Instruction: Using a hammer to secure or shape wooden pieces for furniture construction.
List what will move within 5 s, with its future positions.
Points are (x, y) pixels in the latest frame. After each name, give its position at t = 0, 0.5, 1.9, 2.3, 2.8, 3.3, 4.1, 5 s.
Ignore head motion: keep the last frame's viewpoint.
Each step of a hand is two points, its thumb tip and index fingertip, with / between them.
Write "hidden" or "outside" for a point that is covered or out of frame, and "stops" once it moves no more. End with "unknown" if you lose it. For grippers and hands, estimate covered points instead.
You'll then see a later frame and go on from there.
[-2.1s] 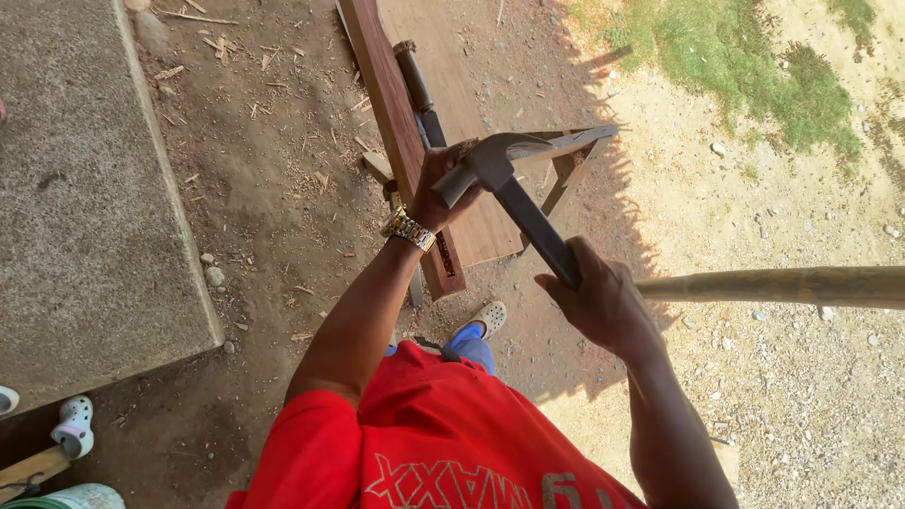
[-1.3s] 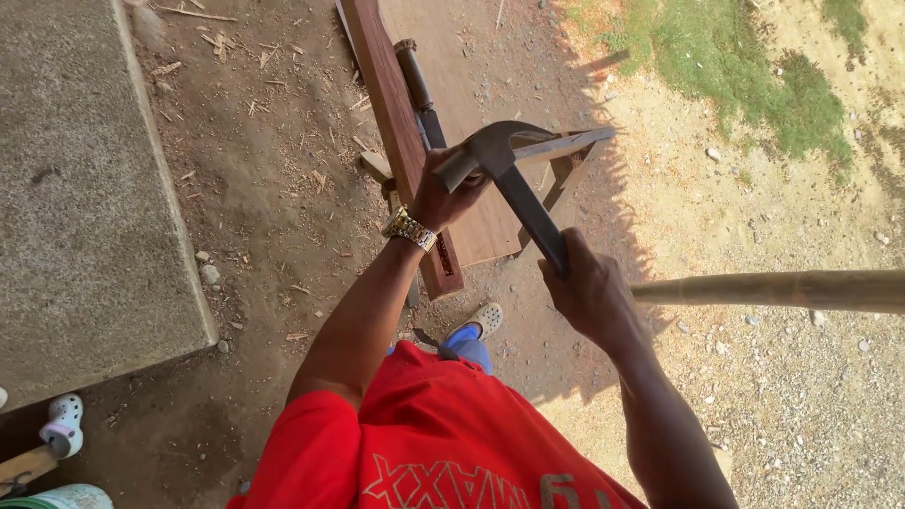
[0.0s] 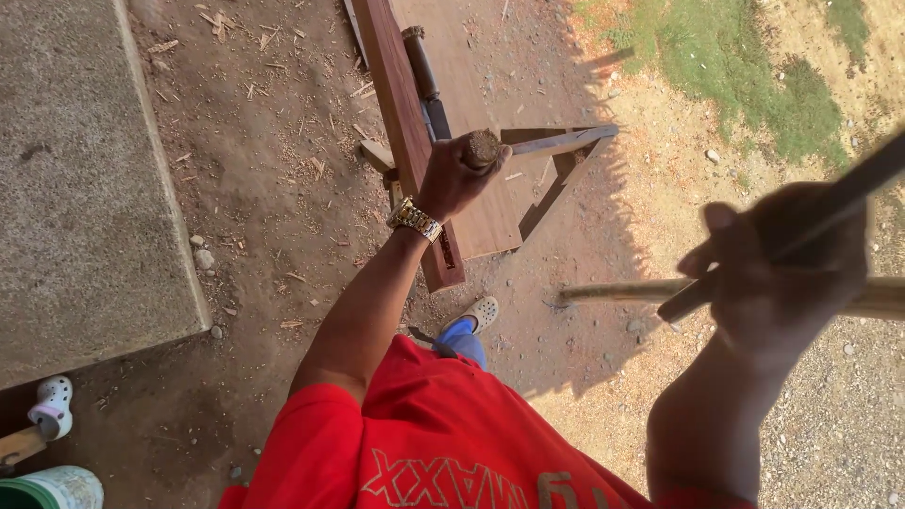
black claw hammer: (834, 202) (521, 207) (768, 161) (698, 197) (592, 211) (525, 220) (517, 258) (494, 250)
narrow chisel with worn wooden handle: (474, 160) (464, 174) (474, 175) (479, 179) (474, 179) (460, 193) (470, 263) (380, 148)
left hand: (509, 151)/(497, 153) (487, 166)/(483, 162) (508, 167)/(490, 168) (511, 172)/(496, 171) (504, 178)/(488, 169) (497, 181)/(491, 166) (515, 297)/(491, 302) (392, 77)/(379, 112)
right hand: (730, 197)/(760, 202) (541, 263)/(555, 258) (667, 220)/(704, 211) (611, 231)/(619, 235) (569, 262)/(594, 260) (544, 264)/(554, 261) (517, 293)/(535, 293) (502, 282)/(515, 270)

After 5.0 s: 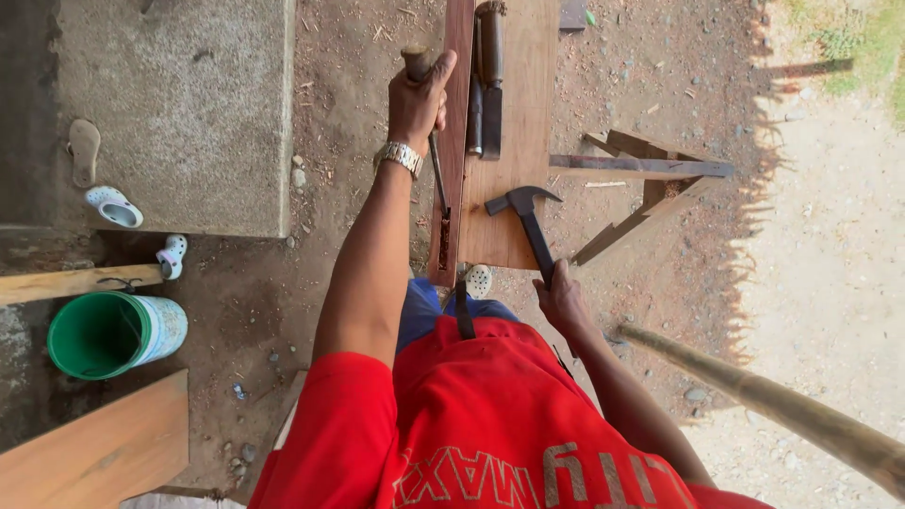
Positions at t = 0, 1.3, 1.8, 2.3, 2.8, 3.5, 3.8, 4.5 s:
black claw hammer: (540, 250) (540, 256) (546, 255) (546, 251) (581, 199) (683, 140) (539, 183) outside
narrow chisel with worn wooden handle: (428, 127) (407, 175) (442, 166) (447, 155) (448, 145) (456, 133) (462, 137) (474, 134)
left hand: (455, 59)/(438, 91) (431, 137)/(419, 153) (478, 146)/(470, 159) (488, 135)/(479, 142) (487, 127)/(475, 137) (489, 121)/(480, 125) (497, 130)/(486, 122) (508, 129)/(496, 113)
right hand: (535, 285)/(554, 277) (533, 279)/(551, 276) (535, 278)/(555, 278) (534, 279)/(558, 280) (555, 241)/(588, 246) (583, 215)/(631, 202) (545, 246)/(570, 219) (817, 220)/(846, 251)

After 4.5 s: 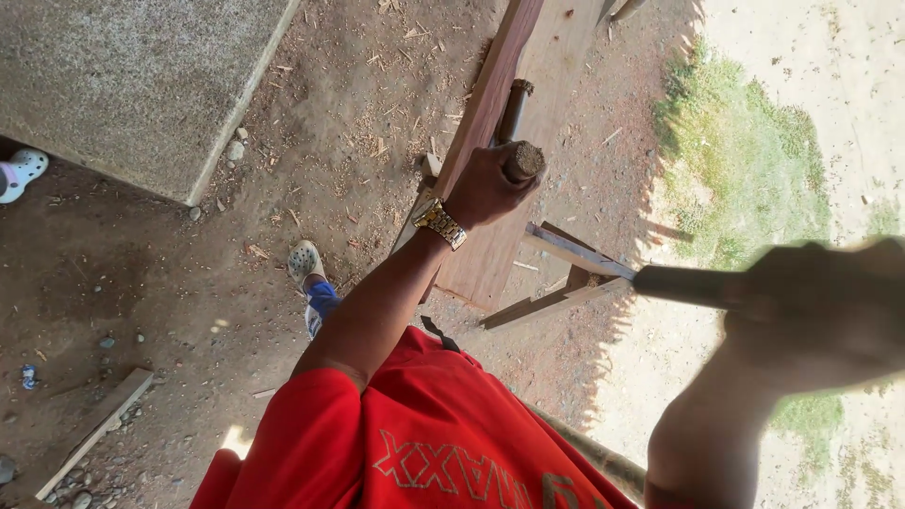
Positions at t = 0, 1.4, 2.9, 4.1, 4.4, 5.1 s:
black claw hammer: (834, 300) (571, 238) (628, 243) (863, 282) (876, 308) (781, 238)
narrow chisel with worn wooden handle: (512, 170) (505, 195) (467, 239) (500, 206) stops
left hand: (543, 176)/(535, 162) (537, 197)/(522, 189) (504, 240)/(475, 244) (535, 212)/(524, 205) stops
right hand: (791, 271)/(788, 298) (550, 287)/(575, 285) (588, 294)/(613, 293) (747, 291)/(781, 275) outside (679, 288)/(705, 284)

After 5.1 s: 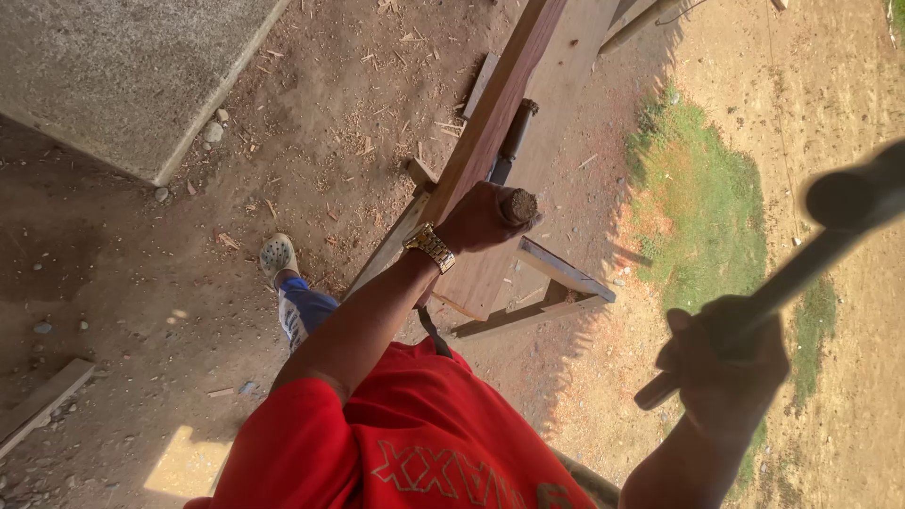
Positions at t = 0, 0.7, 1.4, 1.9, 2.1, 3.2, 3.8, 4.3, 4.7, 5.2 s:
black claw hammer: (785, 283) (550, 268) (486, 268) (480, 264) (482, 262) (478, 272) (465, 286) stops
narrow chisel with worn wooden handle: (506, 213) (496, 218) (486, 224) (470, 192) (518, 164) (508, 179) stops
left hand: (542, 222)/(525, 216) (529, 232)/(519, 218) (522, 240)/(499, 239) (507, 191)/(485, 201) (555, 163)/(530, 167) (542, 175)/(517, 179) (544, 173)/(526, 173) (543, 164)/(522, 164) stops
right hand: (683, 317)/(708, 317) (531, 313)/(551, 311) (461, 274)/(469, 289) (457, 272)/(464, 291) (460, 271)/(465, 288) (460, 278)/(465, 290) (446, 291)/(460, 308) (443, 295)/(457, 311) stops

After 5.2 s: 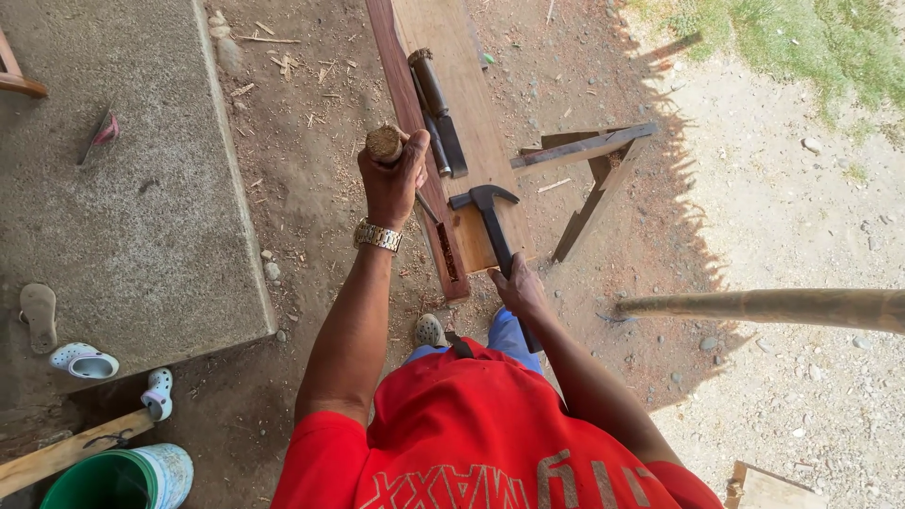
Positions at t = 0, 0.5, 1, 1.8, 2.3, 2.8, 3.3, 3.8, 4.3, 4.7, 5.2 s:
black claw hammer: (501, 250) (513, 251) (558, 193) (507, 186) (742, 240) (504, 196) (730, 228) (501, 207) (504, 208) (506, 209) (798, 215)
narrow chisel with worn wooden handle: (404, 171) (451, 154) (422, 150) (444, 162) (442, 155) (441, 169) stops
left hand: (422, 135)/(413, 147) (485, 143)/(471, 154) (454, 132)/(444, 146) (476, 151)/(468, 147) (473, 141)/(462, 156) (466, 157)/(455, 142) (474, 155)/(463, 161) (471, 158)/(460, 151) (473, 155)/(460, 160) (474, 168)/(466, 152) (473, 160)/(461, 165)
right hand: (489, 268)/(514, 269) (497, 271)/(515, 279) (532, 231)/(550, 221) (527, 232)/(546, 215) (668, 173)/(691, 167) (520, 240)/(539, 231) (721, 180)/(718, 201) (517, 250)/(537, 241) unknown

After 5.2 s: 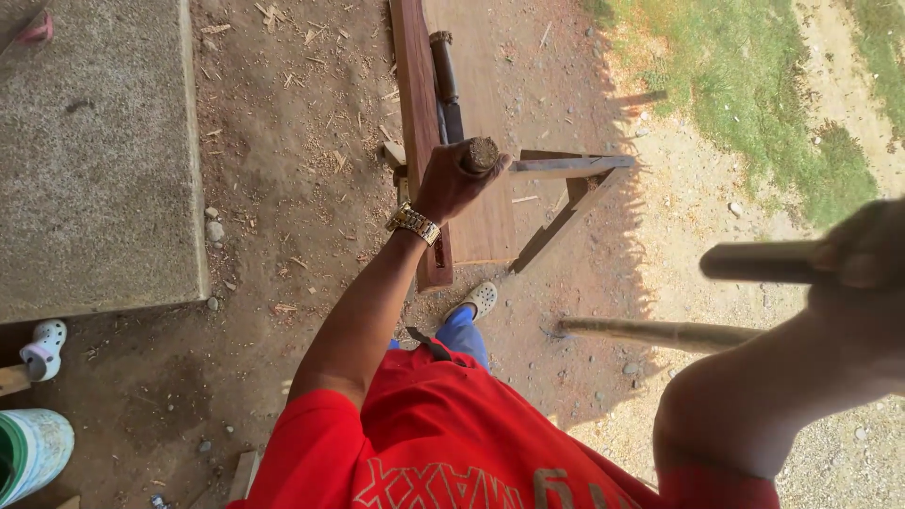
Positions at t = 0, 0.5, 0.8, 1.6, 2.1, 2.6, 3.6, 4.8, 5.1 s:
black claw hammer: (820, 263) (533, 218) (637, 165) (542, 239) (475, 243) (471, 250) (487, 255) stops
narrow chisel with worn wooden handle: (472, 167) (467, 181) (471, 165) (477, 173) (471, 162) (478, 261) (446, 139) (448, 147) (449, 146)
left hand: (509, 159)/(490, 162) (503, 167)/(491, 158) (509, 161)/(491, 162) (507, 171)/(497, 161) (512, 153)/(491, 164) (516, 269)/(488, 264) (470, 95)/(453, 114) (476, 110)/(453, 128) (477, 110)/(456, 127)
right hand: (865, 223)/(843, 258) (537, 265)/(556, 253) (593, 237)/(623, 223) (518, 273)/(536, 273) (454, 261)/(462, 271) (452, 275)/(461, 271) (474, 268)/(484, 278) stops

